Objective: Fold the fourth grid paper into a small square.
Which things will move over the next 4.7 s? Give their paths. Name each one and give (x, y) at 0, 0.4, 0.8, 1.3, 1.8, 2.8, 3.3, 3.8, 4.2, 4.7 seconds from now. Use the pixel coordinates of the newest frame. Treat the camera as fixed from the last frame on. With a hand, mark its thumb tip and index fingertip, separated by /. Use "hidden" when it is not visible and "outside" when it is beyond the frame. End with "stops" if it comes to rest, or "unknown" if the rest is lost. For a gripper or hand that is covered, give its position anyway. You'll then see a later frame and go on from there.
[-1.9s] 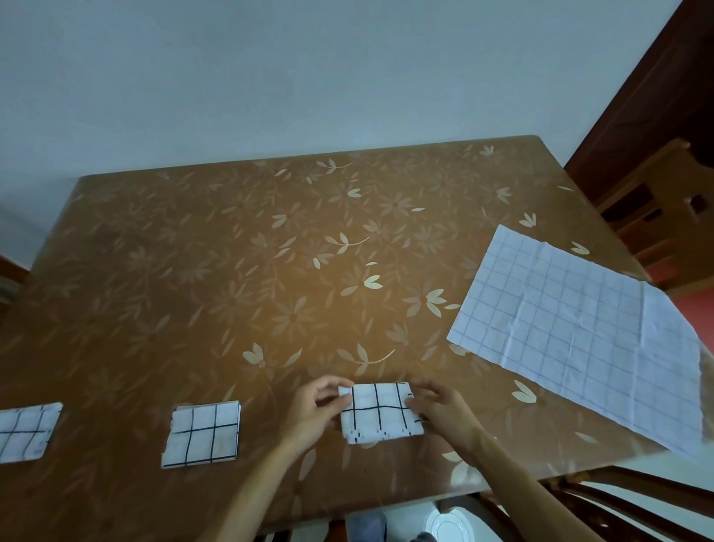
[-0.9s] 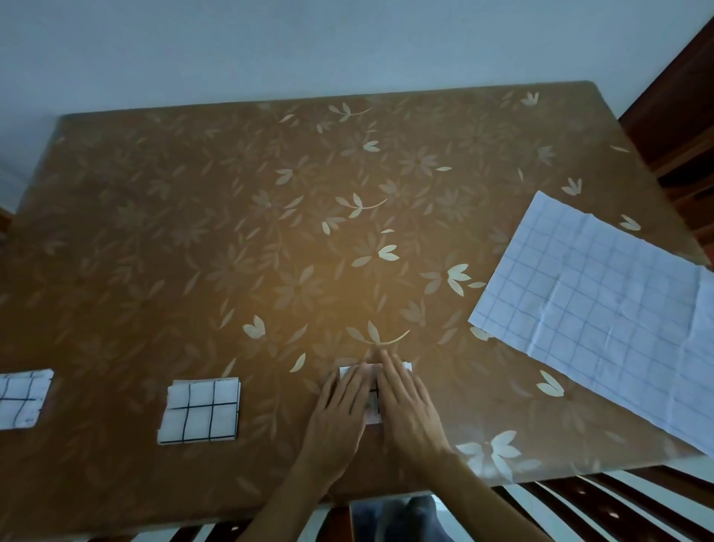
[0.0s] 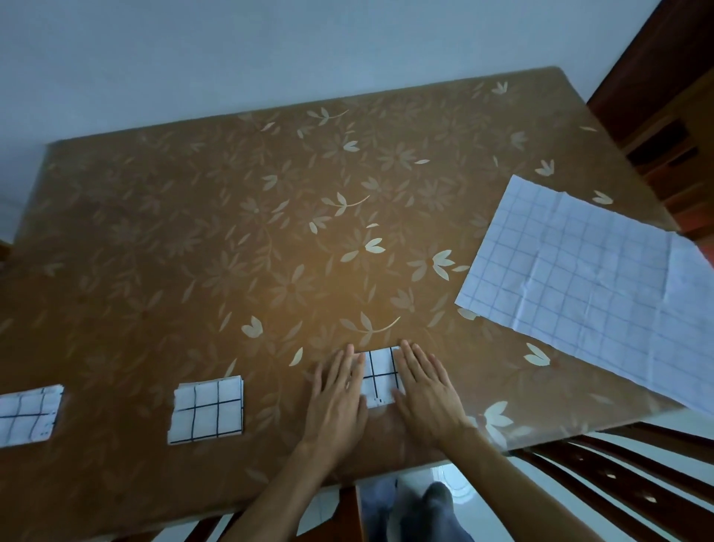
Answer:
white grid paper: (591, 285) (591, 285) (591, 285) (591, 285) (591, 285) (585, 292) (616, 314) (673, 340) (631, 328) (601, 328)
left hand: (364, 392)/(359, 351) (401, 386)/(405, 349) (512, 449)/(510, 430) (703, 472)/(689, 460) outside outside outside outside (653, 344)/(679, 331) (647, 333)/(621, 308)
right hand: (397, 387)/(402, 358) (452, 377)/(446, 381) (621, 471)/(592, 449) outside outside outside/(709, 333) outside outside outside (674, 258)/(661, 243)

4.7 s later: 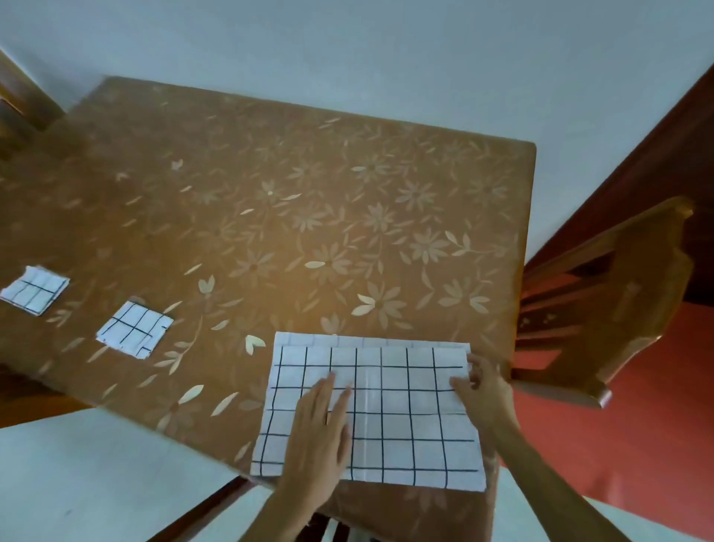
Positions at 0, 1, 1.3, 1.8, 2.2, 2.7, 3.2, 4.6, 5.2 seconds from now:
white grid paper: (370, 410) (374, 405) (374, 402) (374, 402) (373, 401) (369, 402) (371, 437) (346, 426) (366, 458)
left hand: (346, 425)/(347, 390) (355, 439)/(333, 393) (324, 437)/(295, 390) (400, 485)/(402, 452) (399, 532)/(401, 494) (375, 518)/(386, 476) (334, 457)/(337, 469) (220, 425)/(228, 411) (296, 502)/(293, 481)
right hand: (457, 379)/(463, 359) (382, 441)/(391, 404) (439, 445)/(447, 403) (467, 481)/(468, 479) (466, 513)/(466, 501) (455, 530)/(444, 512) (384, 533)/(431, 477) (396, 485)/(401, 494) (292, 513)/(336, 534)

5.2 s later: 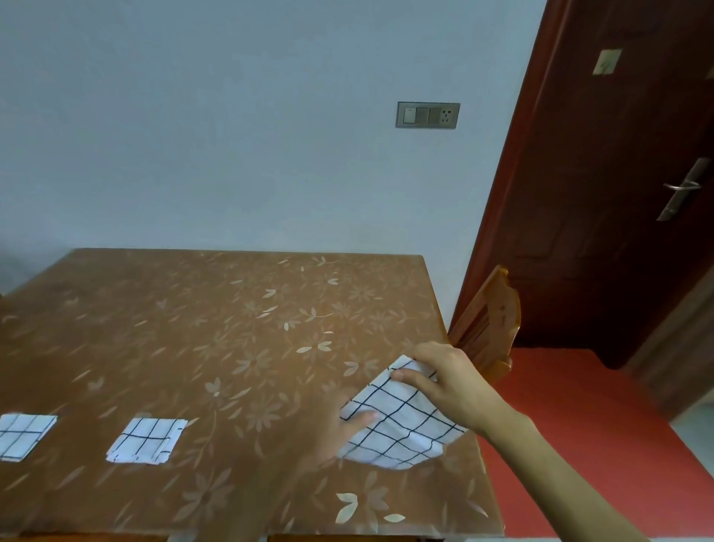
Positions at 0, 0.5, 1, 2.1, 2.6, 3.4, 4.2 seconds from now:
white grid paper: (399, 419) (379, 401) (388, 416) (372, 455) (366, 458) (384, 470) (382, 453)
left hand: (379, 413)/(373, 404) (354, 392)/(358, 388) (337, 404)/(346, 396) (363, 486)/(365, 451) (358, 478)/(347, 439) (358, 524)/(372, 465) (358, 466)/(353, 447)
right hand: (392, 370)/(412, 377) (423, 407)/(411, 411) (433, 406)/(418, 394) (405, 444)/(406, 419) (388, 450)/(389, 427) (400, 487)/(409, 459) (407, 465)/(413, 484)

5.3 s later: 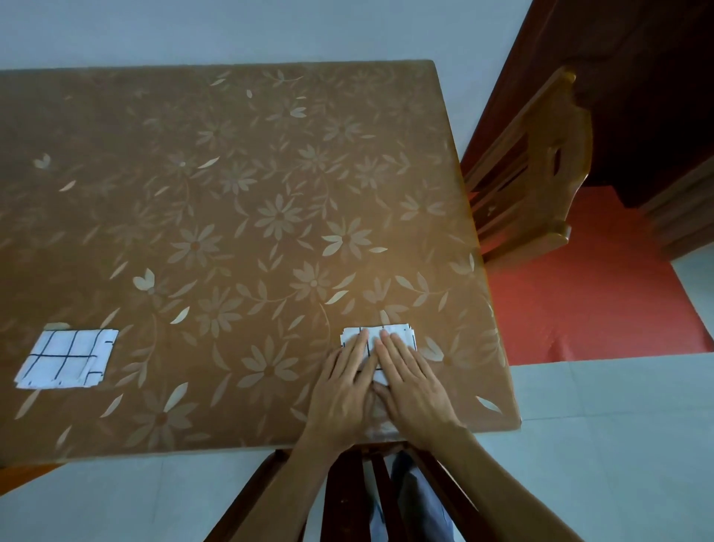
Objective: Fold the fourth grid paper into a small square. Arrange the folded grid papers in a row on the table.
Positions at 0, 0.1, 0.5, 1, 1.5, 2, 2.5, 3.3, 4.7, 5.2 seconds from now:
white grid paper: (377, 352) (378, 353) (380, 355) (380, 356) (328, 433) outside outside outside (131, 389) (159, 351)
left hand: (379, 385)/(375, 347) (374, 382)/(370, 342) (365, 374)/(360, 333) (354, 372)/(336, 340) (283, 457)/(297, 420) outside outside outside (125, 361)/(140, 350) (112, 353)/(126, 329)
right hand: (376, 377)/(381, 342) (378, 380)/(388, 340) (400, 367)/(408, 336) (385, 369)/(388, 366) (301, 448)/(324, 432) outside outside outside (133, 358)/(135, 344) (191, 359)/(219, 345)

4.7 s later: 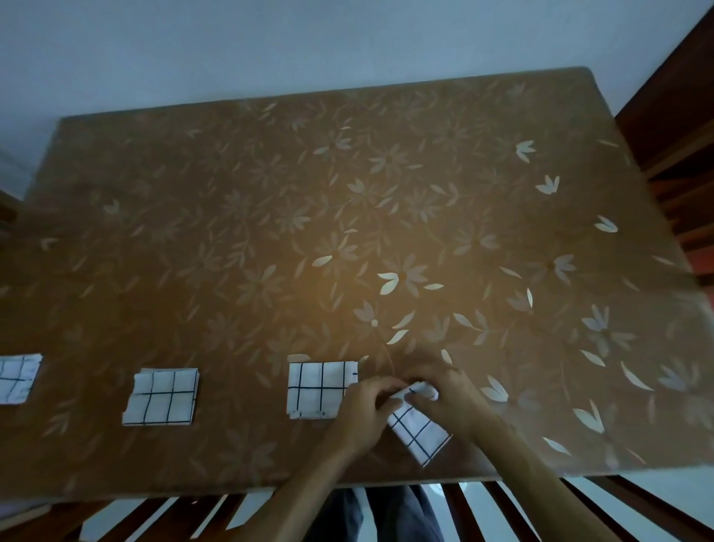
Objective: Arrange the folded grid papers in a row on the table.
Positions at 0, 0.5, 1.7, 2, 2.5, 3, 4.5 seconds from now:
white grid paper: (321, 389) (321, 389) (322, 388) (337, 385) stops
white grid paper: (419, 425) (417, 385) stops
white grid paper: (162, 397) (162, 397) (162, 397) (162, 397) (162, 397) (162, 397) (219, 402)
left hand: (402, 398)/(411, 386) (384, 388)/(392, 366) (309, 405)/(308, 390) (319, 418)/(317, 391) (333, 403)/(324, 369) (334, 418)/(326, 377) (200, 397)/(199, 372)
right hand: (409, 394)/(402, 380) (440, 391)/(458, 376) (341, 433)/(339, 401) (352, 438)/(352, 404) (348, 425)/(356, 380) (342, 425)/(357, 389) (233, 403)/(240, 398)

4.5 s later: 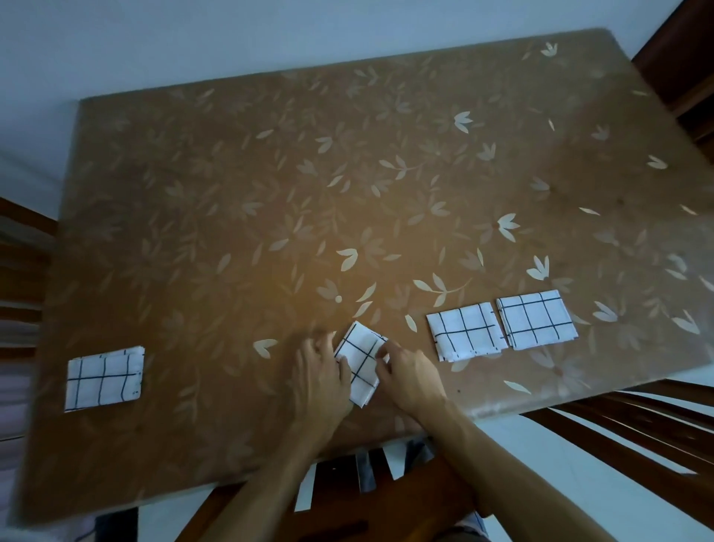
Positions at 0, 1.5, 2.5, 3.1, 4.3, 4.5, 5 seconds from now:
white grid paper: (360, 361) (384, 349) stops
white grid paper: (105, 379) (105, 379) (121, 373) (251, 383) (312, 368) stops
left hand: (343, 359)/(332, 336) (358, 357)/(357, 331) (149, 399)/(130, 376) (234, 399)/(238, 384) (306, 390)/(300, 354) (330, 396)/(319, 355) (352, 395)/(342, 349)
right hand: (383, 357)/(382, 354) (392, 364)/(407, 332) (230, 385)/(215, 354) (272, 374)/(261, 356) (330, 381)/(333, 356) (375, 354)/(373, 321) (416, 344)/(408, 314)

